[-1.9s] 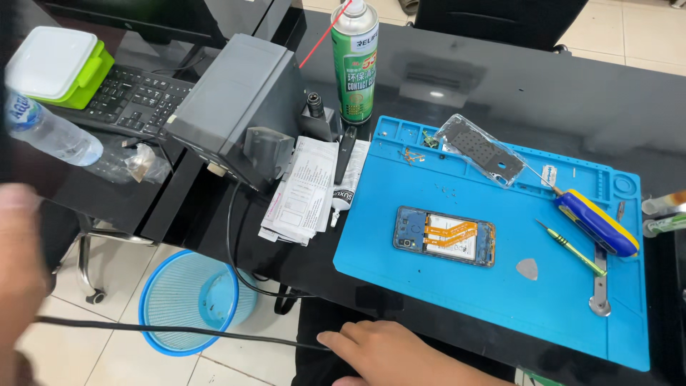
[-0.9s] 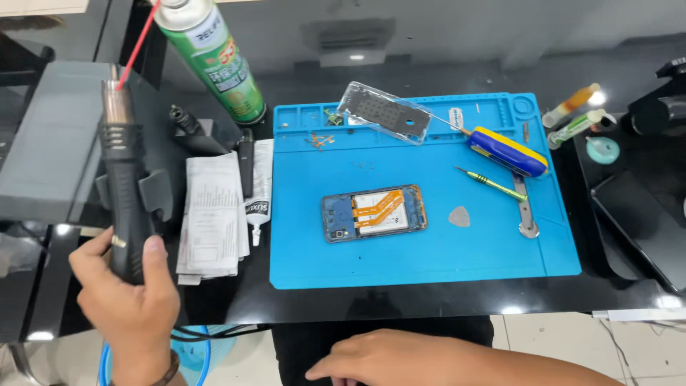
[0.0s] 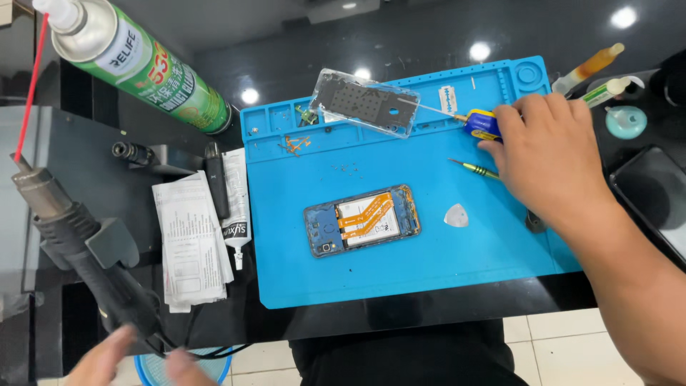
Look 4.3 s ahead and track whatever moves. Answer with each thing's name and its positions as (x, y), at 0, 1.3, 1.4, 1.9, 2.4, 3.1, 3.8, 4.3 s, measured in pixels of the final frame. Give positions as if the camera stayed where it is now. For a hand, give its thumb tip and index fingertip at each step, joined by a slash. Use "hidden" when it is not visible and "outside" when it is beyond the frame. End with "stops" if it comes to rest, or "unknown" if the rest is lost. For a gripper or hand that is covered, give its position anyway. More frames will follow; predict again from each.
opened blue smartphone: (362, 220) (349, 245) (342, 246) (341, 258) (344, 261) (345, 264) stops
blue and yellow glue remover tool: (493, 127) (486, 253) (473, 251) (454, 258) stops
left hand: (213, 326)/(163, 318) (357, 237)/(348, 222) (350, 239)/(339, 219) (340, 251)/(329, 223) (342, 255)/(331, 223) (342, 258)/(333, 227) stops
right hand: (485, 146)/(508, 124) (477, 244)/(448, 231) (464, 253)/(438, 233) (445, 267)/(431, 234) stops

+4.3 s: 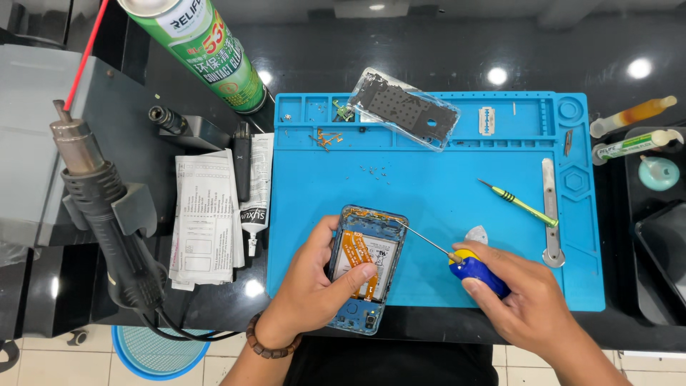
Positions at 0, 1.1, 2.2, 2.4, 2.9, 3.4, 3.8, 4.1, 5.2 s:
left hand: (372, 265)/(366, 227) (374, 265)/(369, 228) (377, 266)/(370, 226) (378, 266)/(370, 227) (377, 266)/(369, 228) (375, 266)/(372, 238) (372, 266)/(369, 239) (377, 272)/(372, 244) (377, 275)/(376, 247)

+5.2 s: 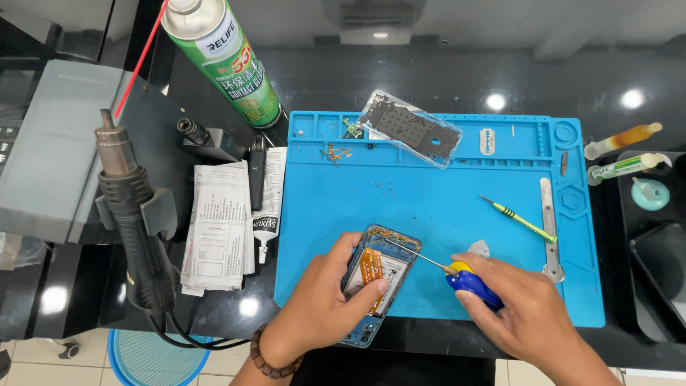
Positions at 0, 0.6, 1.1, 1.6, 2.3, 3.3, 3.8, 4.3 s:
opened blue smartphone: (378, 282) (378, 284) (382, 282) (384, 283) (403, 297) (403, 301) (403, 301) (396, 235)
blue and yellow glue remover tool: (476, 287) (476, 287) (472, 288) (465, 295) (491, 258) (476, 268) (477, 269) (483, 273)
left hand: (385, 281)/(384, 256) (387, 285)/(379, 259) (388, 287)/(380, 255) (391, 287)/(383, 256) (398, 280)/(405, 235) (404, 285)/(396, 265) (405, 286)/(396, 261) (353, 270)/(375, 223)
right hand: (461, 295)/(458, 258) (462, 296)/(460, 259) (456, 298)/(455, 258) (448, 301)/(447, 261) (468, 265)/(469, 229) (447, 269)/(452, 234) (448, 269)/(452, 234) (456, 264)/(473, 241)

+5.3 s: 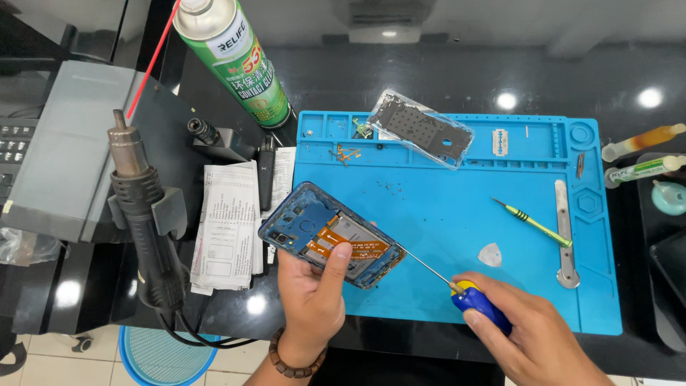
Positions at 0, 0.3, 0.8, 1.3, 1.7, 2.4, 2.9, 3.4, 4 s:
opened blue smartphone: (332, 235) (347, 241) (371, 260) (375, 274) (372, 286) (376, 295) (380, 295) (382, 298) (386, 302)
blue and yellow glue remover tool: (482, 308) (477, 305) (466, 291) (470, 283) (486, 283) (498, 280) (498, 278) (498, 277) (499, 271)
left hand: (343, 247)/(320, 212) (357, 255)/(342, 223) (378, 271)/(370, 239) (384, 280)/(381, 251) (377, 283)/(382, 252) (383, 291)/(391, 263) (388, 291)/(384, 277) (390, 297)/(399, 275) (392, 303)/(394, 289)
right hand: (466, 312)/(457, 278) (462, 309)/(451, 276) (453, 295)/(442, 265) (457, 289)/(448, 258) (472, 289)/(462, 255) (479, 290)/(471, 246) (481, 289)/(472, 246) (481, 290)/(470, 247) (482, 280)/(471, 239)

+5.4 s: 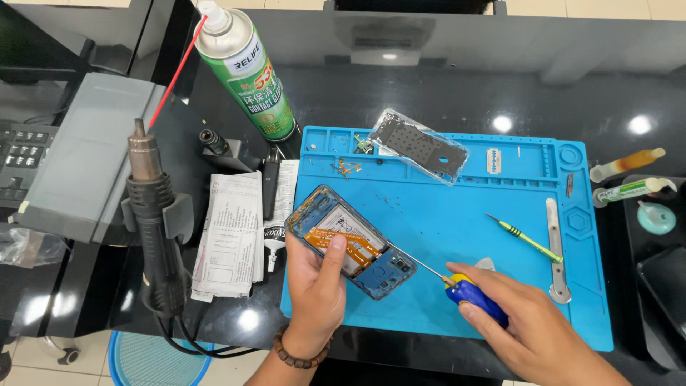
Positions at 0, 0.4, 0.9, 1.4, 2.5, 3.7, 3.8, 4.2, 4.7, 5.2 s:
opened blue smartphone: (350, 241) (352, 242) (350, 243) (349, 246) (348, 246) (350, 250) (353, 252) (360, 262) (367, 274) (385, 271)
blue and yellow glue remover tool: (477, 301) (472, 297) (467, 295) (466, 297) (471, 303) (455, 293) (456, 288) (458, 280) (471, 257) (557, 177)
left hand: (336, 237)/(322, 207) (337, 237)/(315, 199) (336, 235)/(318, 201) (335, 236)/(322, 203) (335, 236)/(324, 204) (341, 239)/(333, 209) (342, 240)/(335, 209) (356, 248)/(353, 221) (367, 257)/(365, 230) (381, 261)/(373, 224)
right hand: (463, 306)/(447, 265) (458, 304)/(448, 267) (454, 301)/(444, 267) (452, 303)/(443, 267) (456, 308)/(445, 271) (440, 299)/(432, 264) (441, 293)/(433, 259) (444, 283)/(436, 249) (460, 260)/(453, 228) (543, 186)/(571, 158)

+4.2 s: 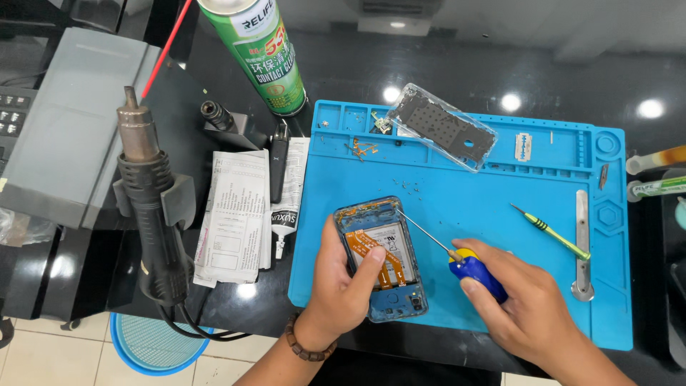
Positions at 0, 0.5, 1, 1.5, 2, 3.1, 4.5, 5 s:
opened blue smartphone: (381, 259) (387, 272) (404, 267) (481, 259) (535, 239) (498, 209) (506, 231) (523, 228)
blue and yellow glue remover tool: (479, 277) (495, 254) (595, 170) (566, 174) (577, 184) stops
grey triangular opening pick: (506, 261) (506, 261) (506, 261) (506, 261) (506, 261) (506, 261) (521, 209) (531, 232)
left hand: (378, 244)/(373, 213) (388, 254)/(386, 223) (401, 257)/(392, 215) (458, 271)/(463, 254) (550, 229)/(567, 211) (501, 207)/(477, 127) (528, 241)/(517, 164) (532, 235)/(512, 148)
right hand: (466, 282)/(458, 244) (487, 259)/(479, 223) (580, 180)/(615, 150) (547, 186)/(587, 144) (518, 262)/(495, 196) (596, 203)/(610, 167) (530, 216)/(528, 203) (549, 247)/(525, 177)

